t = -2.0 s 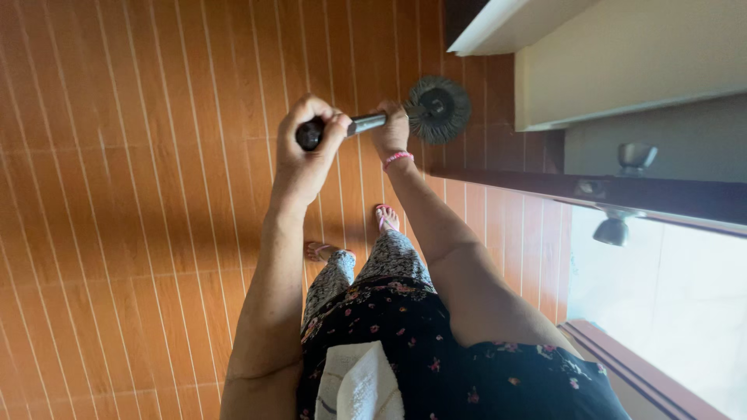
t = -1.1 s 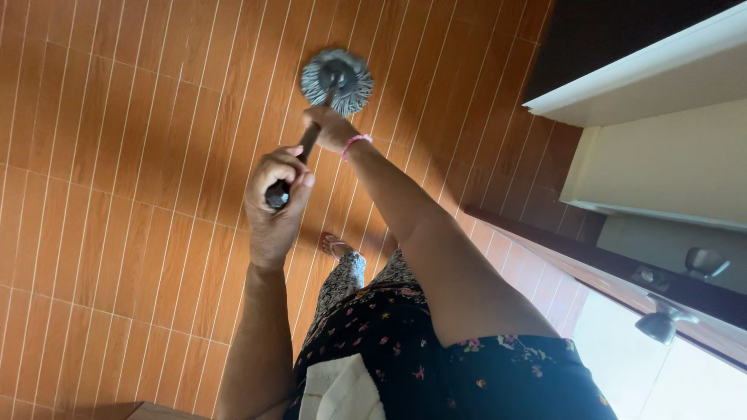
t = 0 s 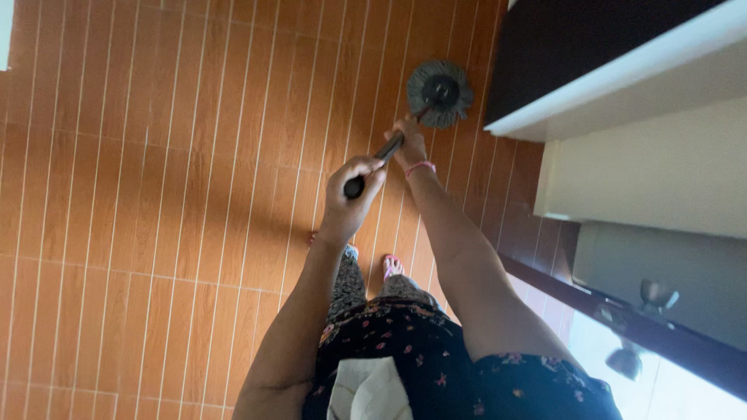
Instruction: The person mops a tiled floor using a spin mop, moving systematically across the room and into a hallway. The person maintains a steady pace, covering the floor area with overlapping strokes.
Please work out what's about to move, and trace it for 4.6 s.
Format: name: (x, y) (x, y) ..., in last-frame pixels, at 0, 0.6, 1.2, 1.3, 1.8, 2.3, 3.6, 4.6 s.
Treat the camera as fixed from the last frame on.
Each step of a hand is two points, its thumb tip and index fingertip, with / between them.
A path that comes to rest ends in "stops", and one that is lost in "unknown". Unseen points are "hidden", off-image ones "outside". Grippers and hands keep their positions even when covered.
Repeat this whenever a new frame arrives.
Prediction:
spin mop with round gray head: (439, 92) (266, 45) outside outside outside outside outside outside
left hand: (381, 172)/(376, 170) (210, 121)/(183, 132) outside outside outside outside outside outside
right hand: (387, 132)/(393, 130) (251, 110)/(258, 106) (296, 44)/(301, 45) (323, 31)/(329, 35) (451, 13)/(456, 21) (410, 7)/(421, 5) outside outside

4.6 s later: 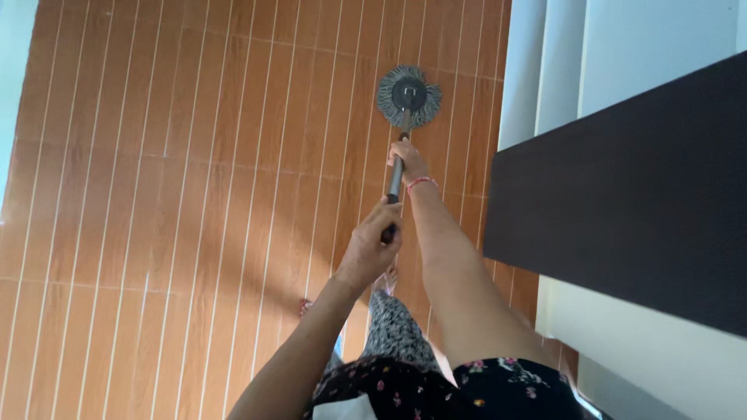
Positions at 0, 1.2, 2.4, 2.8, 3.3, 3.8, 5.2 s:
spin mop with round gray head: (407, 96) (468, 156) (267, 122) (407, 92) (448, 27) outside outside
left hand: (399, 230)/(397, 222) (414, 147)/(409, 146) (96, 206)/(89, 224) (306, 150)/(307, 158) (488, 109)/(478, 102) (492, 68)/(486, 58) outside
right hand: (391, 155)/(394, 159) (418, 160)/(429, 167) (212, 187)/(226, 187) (345, 144)/(352, 145) (433, 87)/(445, 81) (447, 49)/(450, 58) outside

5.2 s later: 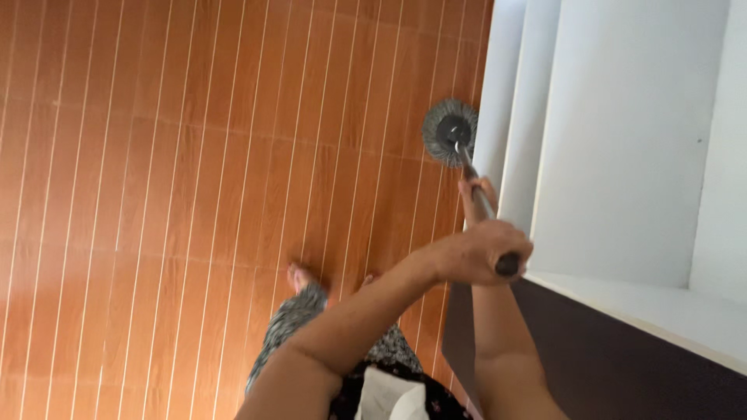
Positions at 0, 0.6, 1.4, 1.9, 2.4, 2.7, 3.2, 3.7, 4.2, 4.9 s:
spin mop with round gray head: (453, 132) (312, 96) (202, 34) outside (442, 29) (339, 40) (169, 136) (289, 90) (345, 34) outside
left hand: (520, 275)/(513, 264) (270, 166)/(265, 164) (219, 131)/(205, 132) (382, 99)/(376, 96) (391, 114)/(383, 111) (257, 132)/(251, 133) outside (92, 154)/(87, 167) (254, 70)/(239, 78) outside
right hand: (464, 181)/(470, 186) (315, 133)/(320, 140) (218, 114)/(225, 113) (371, 71)/(374, 74) (403, 96)/(410, 97) (305, 112)/(313, 114) (94, 215)/(113, 215) (233, 143)/(242, 146) (292, 96)/(305, 101) (329, 4)/(338, 2)

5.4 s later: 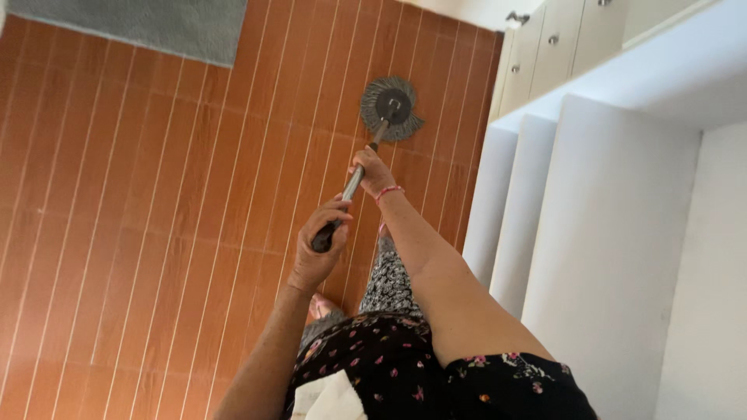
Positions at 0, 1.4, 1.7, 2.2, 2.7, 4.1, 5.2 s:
spin mop with round gray head: (391, 108) (491, 34) (502, 65) outside (461, 0) outside (253, 44)
left hand: (345, 228)/(348, 221) (440, 25)/(445, 21) (488, 2)/outside (513, 64)/(517, 50) (421, 94)/(423, 85) (286, 86)/(281, 75) (180, 201)/(156, 203)
right hand: (355, 163)/(356, 169) (424, 79)/(431, 85) (441, 81)/(448, 89) (469, 62)/(477, 56) (412, 82)/(415, 76) (307, 78)/(315, 80) (226, 171)/(242, 163)

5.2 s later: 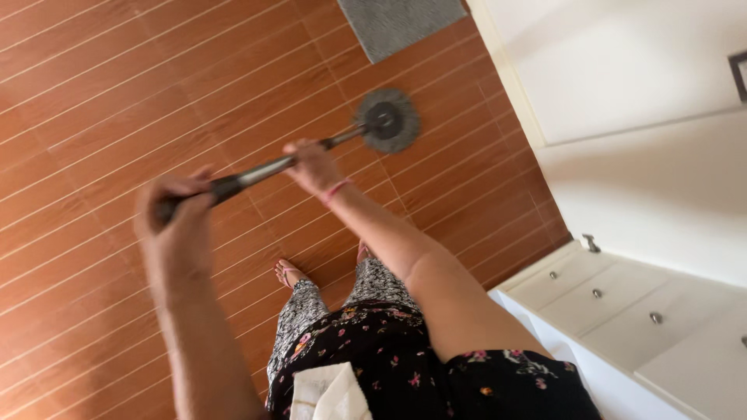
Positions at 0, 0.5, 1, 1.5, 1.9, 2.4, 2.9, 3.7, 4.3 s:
spin mop with round gray head: (384, 120) (345, 106) (439, 58) (452, 48) (377, 99) (166, 138) (22, 194) (224, 32) (190, 20)
left hand: (207, 199)/(185, 192) (141, 218)/(120, 220) (353, 129)/(351, 126) (417, 135)/(415, 132) (304, 178)/(297, 182) (48, 301)/(39, 298) outside (183, 113)/(174, 99) (100, 100)/(108, 98)
right hand: (275, 163)/(293, 168) (253, 164)/(260, 170) (388, 127)/(388, 100) (418, 146)/(430, 106) (344, 145)/(357, 121) (166, 211)/(164, 190) (78, 271)/(82, 267) (243, 91)/(254, 86) (204, 90)/(216, 84)

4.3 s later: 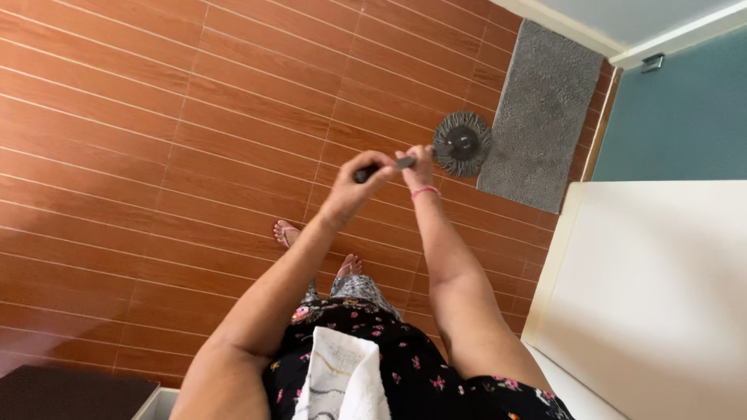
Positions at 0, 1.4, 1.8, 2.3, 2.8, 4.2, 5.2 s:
spin mop with round gray head: (461, 144) (506, 31) (525, 31) outside outside outside (175, 10)
left hand: (392, 172)/(392, 170) (467, 99)/(476, 86) (490, 107)/(499, 99) (349, 81)/(347, 71) (260, 94)/(256, 87) outside (156, 111)/(132, 111)
right hand: (396, 153)/(407, 155) (445, 91)/(453, 91) (461, 98)/(471, 99) (348, 71)/(357, 70) (278, 83)/(277, 77) (392, 4)/(401, 0) (204, 104)/(209, 95)

